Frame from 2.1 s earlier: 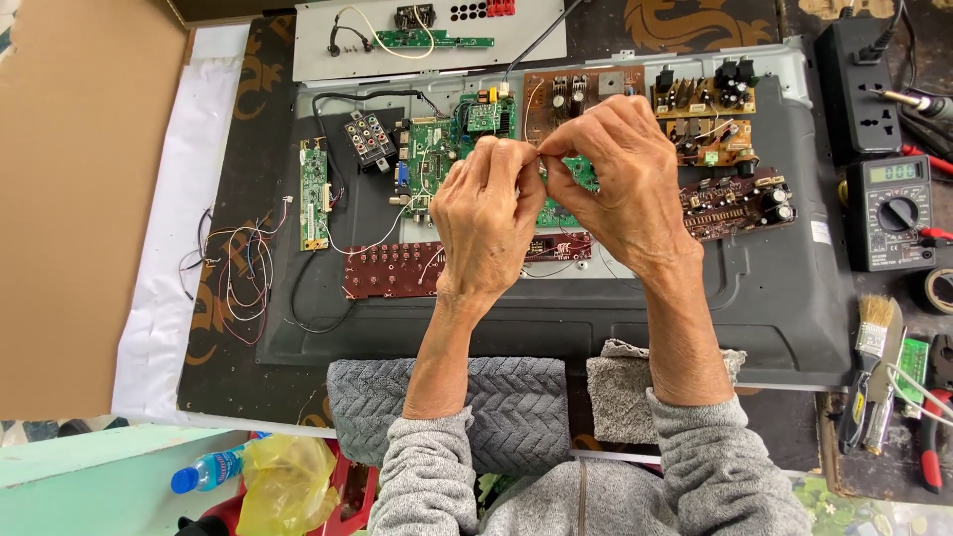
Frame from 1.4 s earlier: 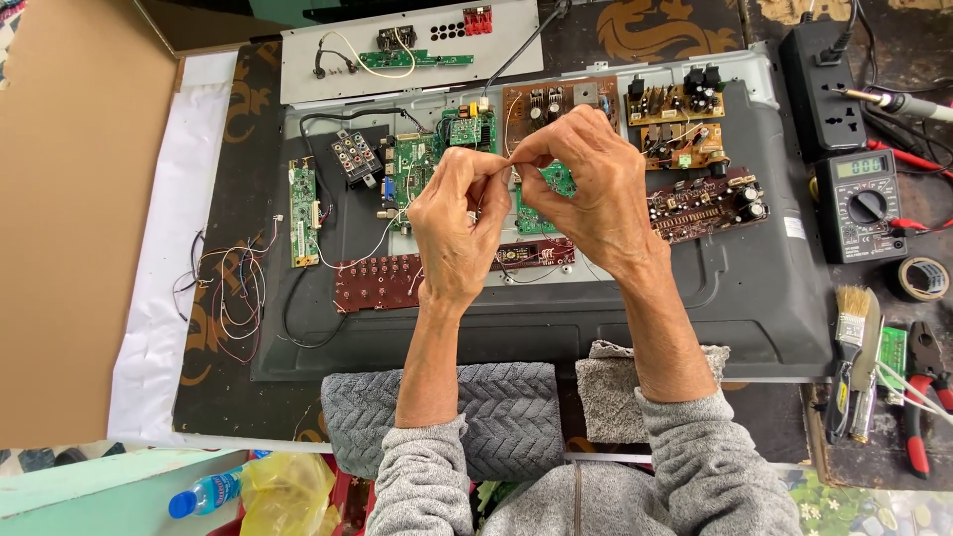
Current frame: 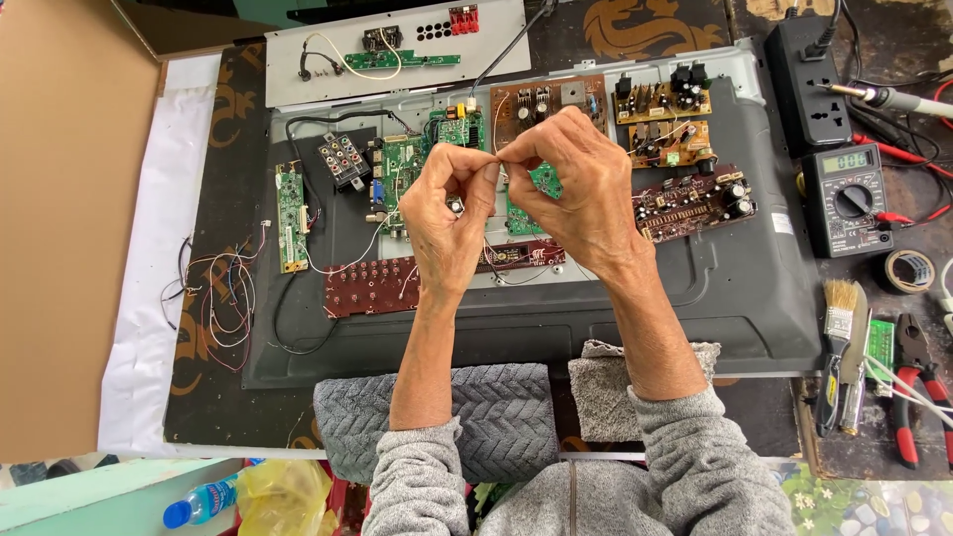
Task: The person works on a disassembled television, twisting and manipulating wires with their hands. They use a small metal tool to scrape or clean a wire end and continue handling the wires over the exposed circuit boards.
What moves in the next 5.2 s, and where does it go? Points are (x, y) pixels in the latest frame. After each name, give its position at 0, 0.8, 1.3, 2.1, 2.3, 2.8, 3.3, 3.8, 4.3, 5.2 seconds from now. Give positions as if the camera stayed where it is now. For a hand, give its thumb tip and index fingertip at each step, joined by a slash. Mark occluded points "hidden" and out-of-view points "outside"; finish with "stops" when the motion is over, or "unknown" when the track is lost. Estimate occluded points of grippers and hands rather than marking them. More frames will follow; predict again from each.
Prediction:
thin white wire: (499, 159) (496, 155) (500, 163) (445, 152) (474, 158) (503, 169) (499, 160) (442, 202) (466, 209) (491, 211)
left hand: (494, 160)/(498, 168) (484, 162)/(488, 168) (491, 167)/(495, 173) (444, 160)/(443, 154) (470, 163)/(469, 161) (496, 172)/(501, 173) (483, 163)/(481, 161) (428, 164)/(418, 165) (453, 175)/(446, 171) (485, 171)/(479, 167)
right hand: (518, 155)/(505, 164) (527, 133)/(525, 138) (512, 155)/(513, 160) (511, 146)/(515, 148) (509, 147)/(514, 144) (500, 155)/(513, 158) (504, 164)/(512, 152) (760, 194)/(769, 202) (880, 307)/(878, 312) (721, 130)/(727, 144)

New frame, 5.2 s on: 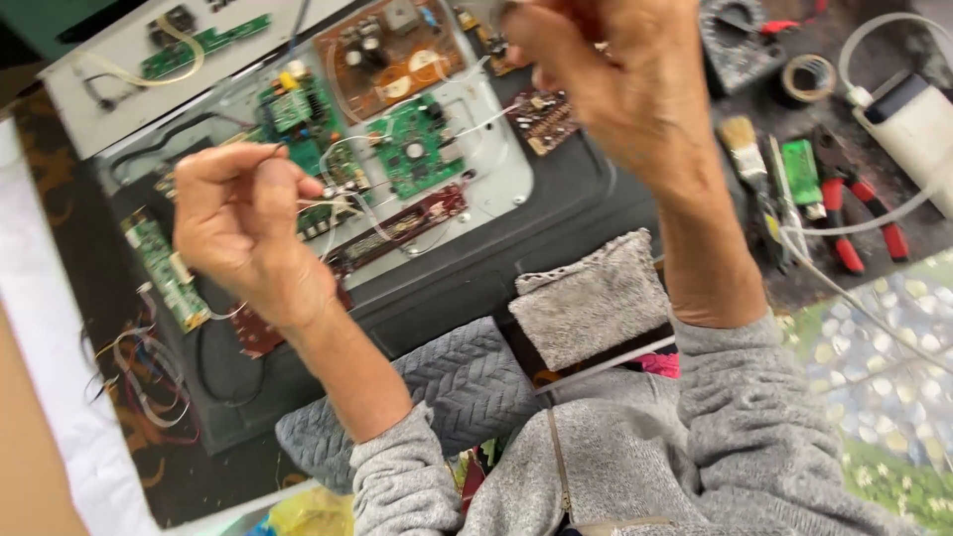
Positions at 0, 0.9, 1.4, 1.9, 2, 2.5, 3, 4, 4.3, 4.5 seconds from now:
thin white wire: (310, 201) (240, 139) (238, 144) (231, 150) (231, 149) (224, 149) (233, 149) stops
left hand: (275, 160)/(267, 158) (250, 153)/(250, 150) (249, 155)/(251, 159) (237, 161)/(246, 164) (236, 159)/(250, 163) (236, 158)/(246, 168) (240, 165)/(256, 175) (238, 169)/(231, 170) (232, 165)/(228, 172) (235, 165)/(236, 177)
right hand: (514, 7)/(530, 21) (267, 163)/(239, 132) (276, 162)/(249, 133) (273, 165)/(251, 137) (273, 166)/(252, 138) (267, 166)/(244, 138) (266, 161)/(255, 132) (267, 177)/(247, 135) (259, 172)/(242, 141) (261, 171)/(241, 140)

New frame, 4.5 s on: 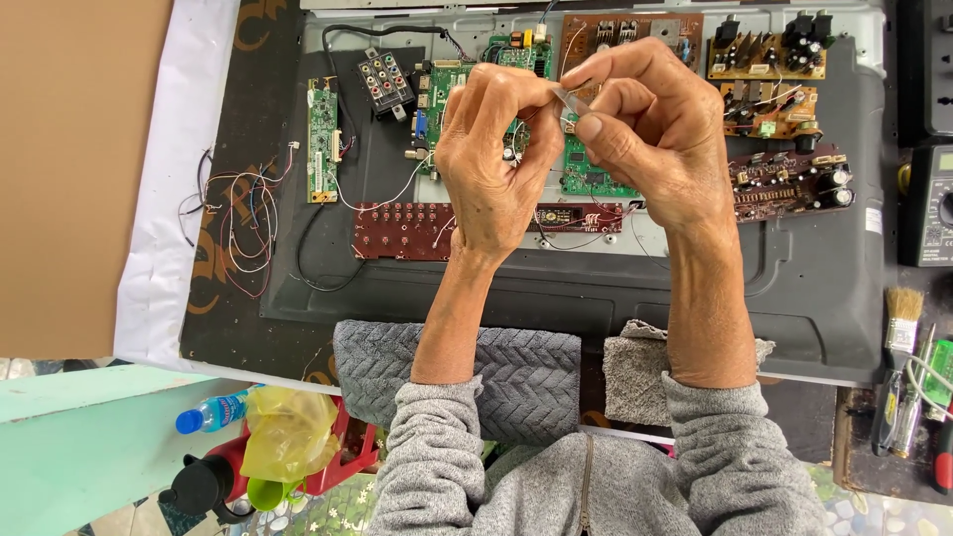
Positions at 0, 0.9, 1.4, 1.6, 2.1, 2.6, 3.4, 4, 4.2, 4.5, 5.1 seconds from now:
left hand: (544, 97)/(556, 110) (541, 115)/(552, 131) (555, 109)/(564, 132) (563, 107)/(568, 131) (554, 103)/(573, 103) (563, 105)/(579, 114) (564, 97)/(574, 94) (557, 100)/(564, 107) (555, 104)/(559, 102) (551, 103)/(553, 113) (545, 106)/(550, 118)
right hand: (582, 117)/(574, 80) (573, 119)/(577, 88) (581, 116)/(593, 92) (584, 114)/(597, 93) (581, 117)/(586, 82) (585, 115)/(602, 94) (575, 108)/(586, 71) (572, 115)/(574, 70) (569, 123)/(573, 76) (566, 120)/(569, 83) (565, 118)/(565, 83)

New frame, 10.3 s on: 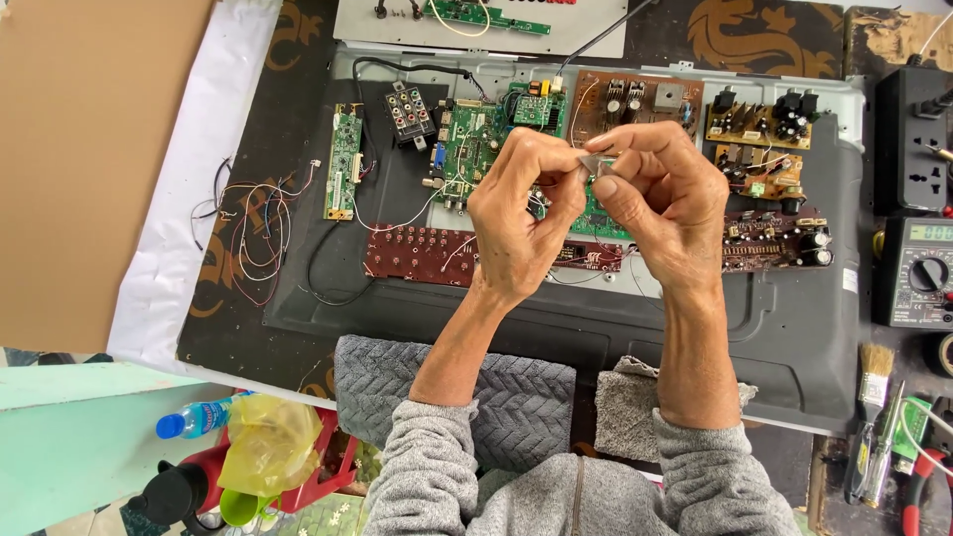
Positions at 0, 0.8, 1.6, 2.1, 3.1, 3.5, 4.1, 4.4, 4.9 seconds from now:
thin white wire: (584, 150) (586, 140) (589, 143) (583, 130) (587, 131) (583, 130) (581, 124) (588, 128) (597, 137)
small metal blade: (596, 164) (593, 155) (595, 158) (594, 149) (593, 149) (596, 148) (602, 141) stops
left hand: (581, 162)/(587, 167) (583, 152)/(589, 149) (586, 155)/(597, 149) (585, 148)/(586, 140) (587, 141)/(589, 134) (587, 140)/(589, 133) (584, 132)/(583, 132) (590, 131)/(592, 132) (588, 143)/(592, 143)
right hand: (593, 174)/(600, 142) (593, 160)/(601, 138) (595, 158)/(608, 145) (592, 158)/(598, 128) (589, 161)/(596, 133) (597, 160)/(598, 126) (603, 153)/(606, 120) (607, 155)/(604, 123) (624, 149)/(608, 126)

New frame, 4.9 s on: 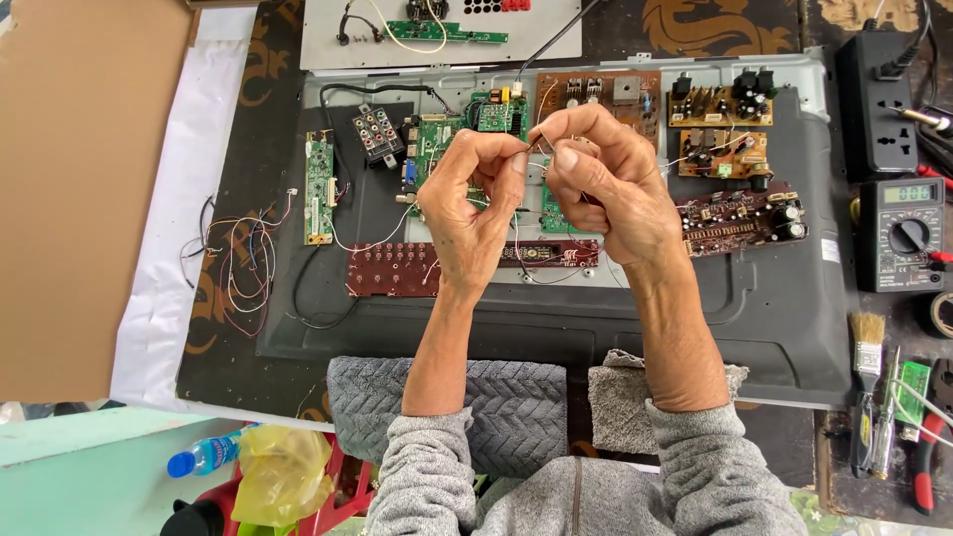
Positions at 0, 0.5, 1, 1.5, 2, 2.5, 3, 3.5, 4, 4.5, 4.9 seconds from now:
small metal blade: (545, 146) (529, 158) stops
left hand: (524, 151)/(527, 150) (516, 153)/(516, 147) (515, 153)/(519, 152) (516, 156)/(518, 164) (517, 158)/(521, 171) (520, 160)/(526, 173) (523, 162)/(528, 174) (508, 154)/(515, 150) (508, 157)/(516, 156) (511, 161)/(520, 159) (512, 161)/(520, 164)
right hand: (560, 152)/(544, 132) (532, 172)/(531, 137) (534, 164)/(534, 138) stops

